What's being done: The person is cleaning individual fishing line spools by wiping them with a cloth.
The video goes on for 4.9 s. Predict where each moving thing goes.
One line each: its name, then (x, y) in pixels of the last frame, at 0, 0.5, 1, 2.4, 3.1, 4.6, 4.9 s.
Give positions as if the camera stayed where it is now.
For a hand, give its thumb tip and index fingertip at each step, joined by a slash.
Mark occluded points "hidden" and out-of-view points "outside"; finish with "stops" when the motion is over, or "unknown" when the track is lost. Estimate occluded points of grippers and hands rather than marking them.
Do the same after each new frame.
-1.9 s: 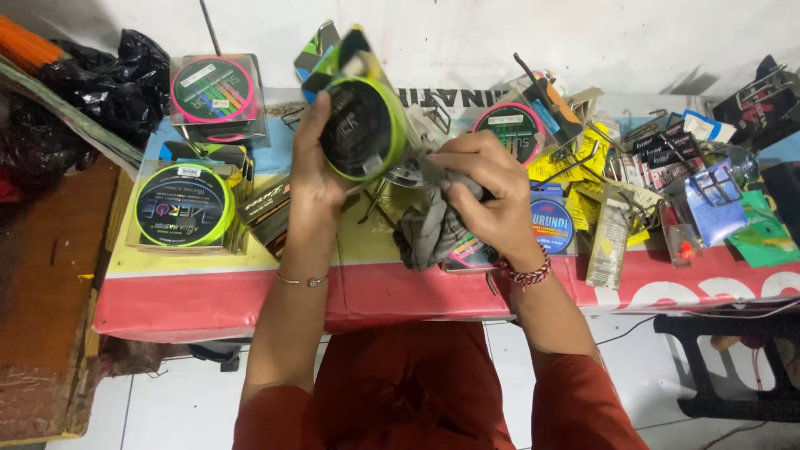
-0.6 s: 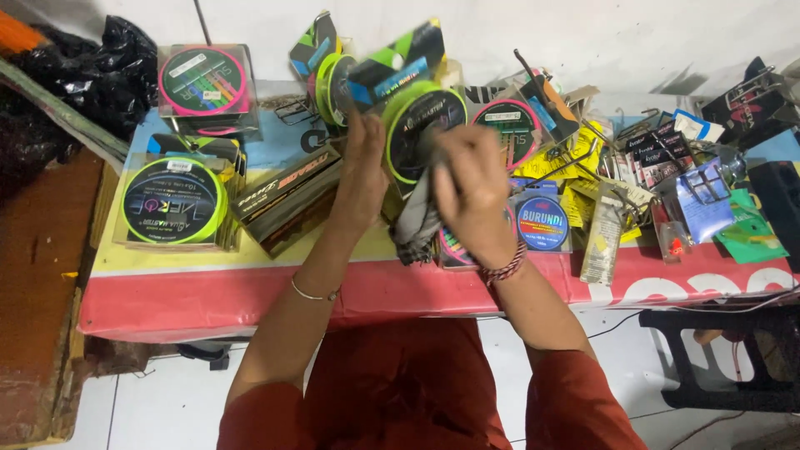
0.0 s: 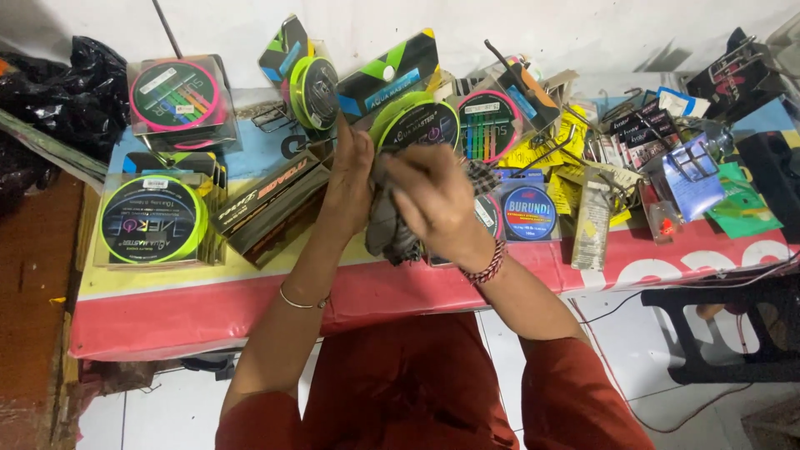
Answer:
neon green fishing line spool in clear package: (408, 122) (415, 131) (409, 134) (381, 185) (385, 229) (368, 171) (396, 152)
grey checked cloth: (394, 219) (407, 211) (419, 202) (456, 176) (408, 180) (442, 205) (410, 207)
left hand: (360, 144)/(337, 110) (375, 162)/(358, 119) (403, 169)/(383, 113) (382, 169)/(366, 104) (407, 206)/(410, 166) (366, 167)/(356, 105) (404, 170)/(389, 115)
right hand: (395, 184)/(383, 165) (429, 158)/(423, 138) (456, 145)/(454, 125) (504, 119)/(486, 94) (409, 169)/(390, 170) (454, 160)/(442, 153) (425, 152)/(416, 138)

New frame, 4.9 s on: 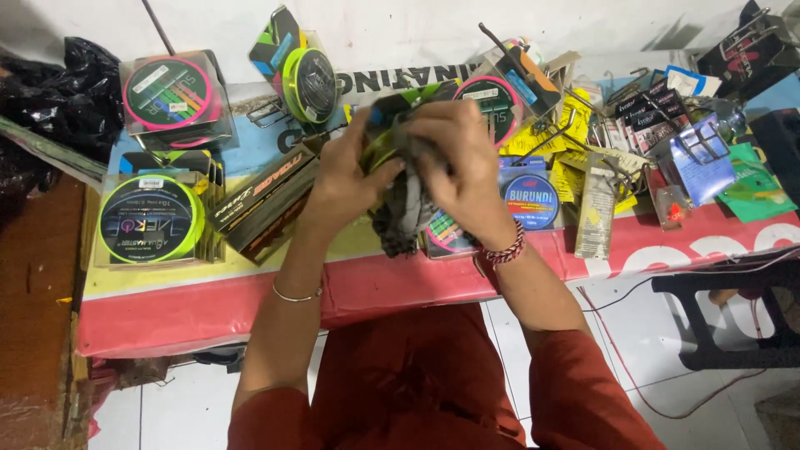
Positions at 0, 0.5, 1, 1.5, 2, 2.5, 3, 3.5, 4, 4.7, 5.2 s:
neon green fishing line spool in clear package: (390, 144) (405, 137) (389, 135) (394, 135) (390, 141) (382, 216) (374, 219) (347, 185) (344, 188) (358, 106) (390, 100)
grey checked cloth: (404, 200) (404, 207) (439, 169) (403, 197) (405, 199) (409, 168) (413, 185) (435, 201) (427, 204) (385, 204) (384, 216)
left hand: (398, 161)/(380, 105) (401, 153)/(401, 105) (398, 151)/(371, 101) (397, 157)/(397, 114) (398, 160)/(386, 115) (395, 202)/(403, 152) (394, 195)/(380, 147) (354, 169)/(358, 132) (354, 165)/(359, 129) (325, 106)/(328, 88) (334, 106)/(401, 99)
right hand: (417, 142)/(407, 129) (421, 158)/(400, 144) (487, 112)/(481, 80) (426, 156)/(399, 132) (426, 150)/(402, 137) (416, 153)/(385, 150) (409, 168)/(392, 166) (451, 152)/(429, 154) (426, 166)/(414, 174) (378, 186)/(354, 165) (385, 183)/(359, 148)

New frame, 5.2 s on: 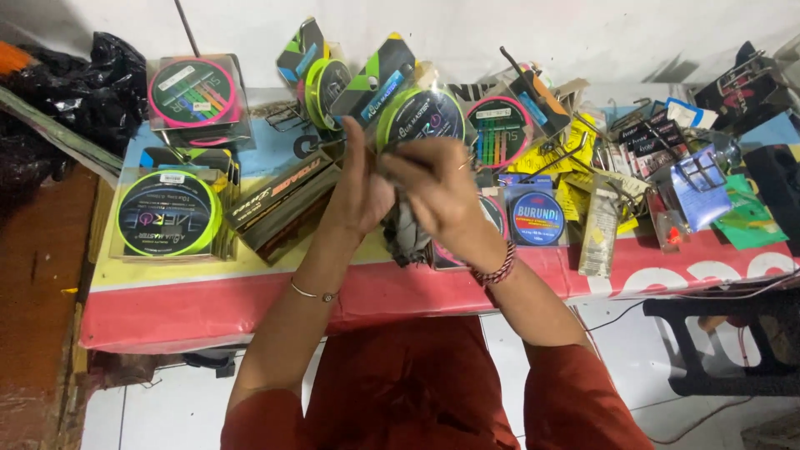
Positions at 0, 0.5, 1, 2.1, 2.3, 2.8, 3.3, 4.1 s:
neon green fishing line spool in clear package: (412, 115) (419, 135) (399, 131) (372, 111) (388, 122) (380, 126) (412, 167) (392, 150)
grey checked cloth: (404, 225) (421, 216) (439, 197) (401, 223) (428, 199) (453, 184) (481, 190) (454, 202)
left hand: (360, 117)/(423, 114) (373, 134)/(443, 131) (338, 125)/(407, 104) (350, 116)/(373, 105) (368, 125)/(391, 117) (360, 123)/(380, 111) (404, 160)/(406, 131) (383, 141)/(388, 113)
right hand: (407, 193)/(383, 159) (444, 159)/(426, 130) (475, 138)/(457, 101) (398, 199)/(385, 181) (470, 155)/(468, 130) (506, 127)/(504, 113) (488, 135)/(484, 122) (464, 142)/(464, 134)

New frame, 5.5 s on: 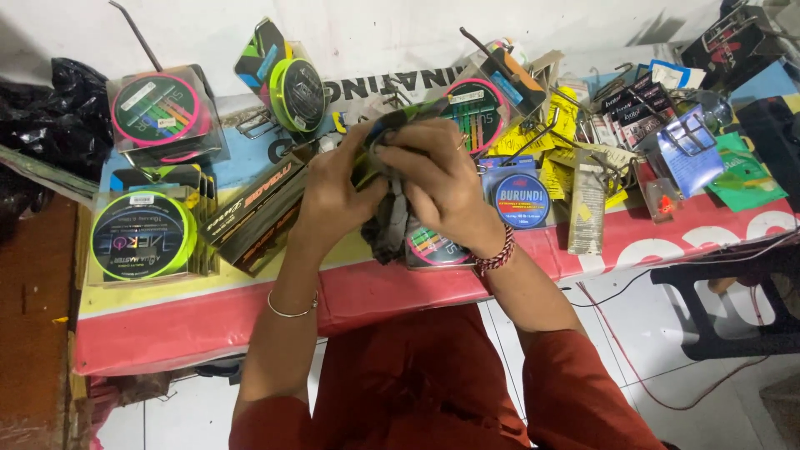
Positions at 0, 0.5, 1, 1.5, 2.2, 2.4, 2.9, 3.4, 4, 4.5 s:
neon green fishing line spool in clear package: (385, 140) (369, 163) (349, 144) (336, 127) (333, 103) (368, 114) (369, 122) (384, 134) (404, 131) (396, 138)
grey checked cloth: (391, 210) (432, 164) (420, 161) (420, 182) (407, 186) (386, 206) (392, 206) (407, 190) (404, 199) (419, 187)
left hand: (383, 167)/(384, 128) (375, 158)/(360, 120) (339, 134)/(324, 112) (294, 108)/(316, 97) (268, 97)/(306, 78) (296, 119)/(365, 101) (312, 125)/(374, 100) (337, 137)/(389, 120) (372, 168)/(381, 142) (362, 161)/(384, 156)
right hand: (411, 174)/(378, 157) (455, 117)/(447, 94) (436, 122)/(430, 99) (429, 138)/(432, 115) (420, 145)/(432, 132) (383, 170)/(373, 152) (396, 142)/(390, 128) (429, 124)/(425, 112) (417, 154)/(414, 136) (430, 131)/(428, 115)

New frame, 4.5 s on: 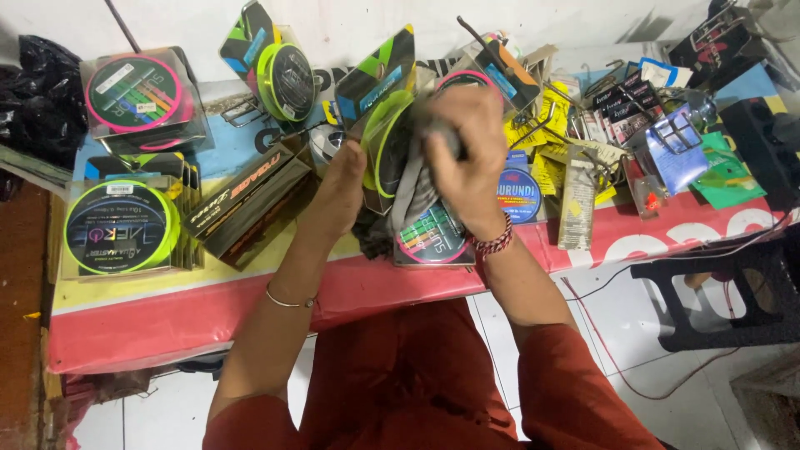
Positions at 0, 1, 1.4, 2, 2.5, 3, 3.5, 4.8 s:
neon green fishing line spool in clear package: (390, 131) (368, 133) (377, 132) (387, 126) (359, 117) (369, 117) (382, 127) (365, 121)
grey checked cloth: (415, 181) (417, 169) (377, 219) (383, 207) (378, 223) (369, 222) (376, 213) (379, 222)
left hand: (356, 154)/(377, 150) (300, 122)/(367, 97) (340, 145)/(389, 125) (351, 130)/(365, 134) (307, 113)/(374, 107) (337, 136)/(376, 112) (326, 119)/(392, 108) (359, 127)/(317, 64)
right hand: (427, 125)/(426, 109) (437, 102)/(442, 93) (378, 187)/(362, 170) (401, 172)/(381, 151) (372, 189)/(356, 178) (374, 193)/(360, 179) (384, 175)/(372, 153) (391, 186)/(378, 177)

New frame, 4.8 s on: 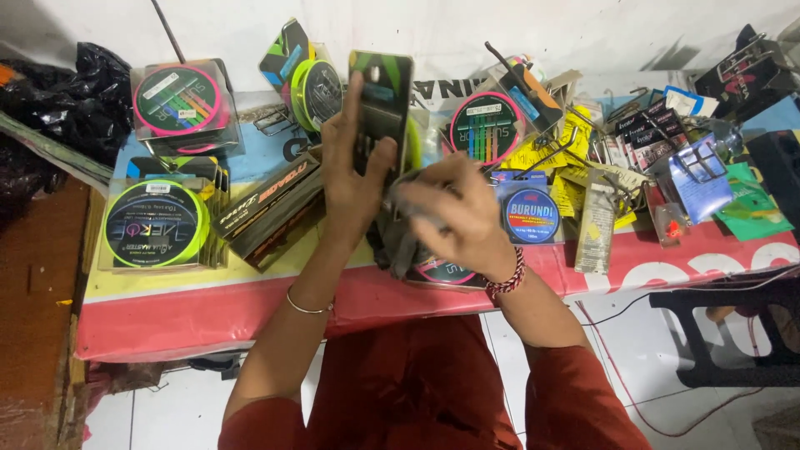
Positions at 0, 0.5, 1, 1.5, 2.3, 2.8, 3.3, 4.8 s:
neon green fishing line spool in clear package: (391, 138) (421, 159) (355, 114) (407, 118) (448, 155) (394, 135) (373, 146) (329, 224)
grey checked cloth: (399, 235) (465, 202) (416, 223) (391, 228) (441, 207) (477, 189) (668, 301) (473, 335)
left hand: (385, 142)/(349, 82) (418, 159)/(395, 94) (350, 112)/(297, 115) (393, 155)/(356, 111) (425, 194)/(445, 131) (385, 166)/(388, 133) (380, 168)/(377, 122) (340, 228)/(312, 198)
right hand: (413, 201)/(401, 191) (482, 143)/(486, 130) (430, 166)/(431, 151) (398, 178)/(393, 167) (482, 157)/(479, 144) (564, 117)/(569, 111) (790, 301)/outside (453, 293)/(468, 255)

